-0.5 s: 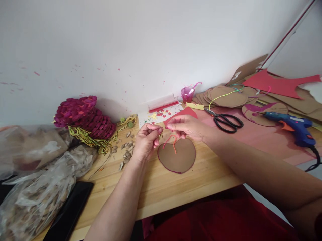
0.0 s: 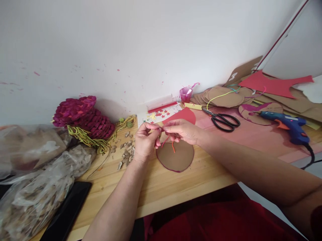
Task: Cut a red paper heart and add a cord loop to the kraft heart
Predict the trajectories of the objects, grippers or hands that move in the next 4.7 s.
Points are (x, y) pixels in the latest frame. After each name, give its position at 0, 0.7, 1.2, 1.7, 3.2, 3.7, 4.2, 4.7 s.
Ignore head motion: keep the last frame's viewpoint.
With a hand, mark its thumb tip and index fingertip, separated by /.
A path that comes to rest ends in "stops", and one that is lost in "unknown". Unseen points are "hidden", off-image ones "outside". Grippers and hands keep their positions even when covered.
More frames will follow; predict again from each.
short yellow-green cord: (158, 131) (158, 130) (161, 131) (160, 130) (162, 129) (161, 131) (152, 133) (159, 138)
left hand: (162, 129)/(156, 130) (161, 126)/(155, 128) (163, 128)/(158, 129) (163, 127)/(158, 128) (164, 129)/(164, 127) (163, 127)/(162, 128) (148, 122)/(145, 128) (156, 123)/(153, 129)

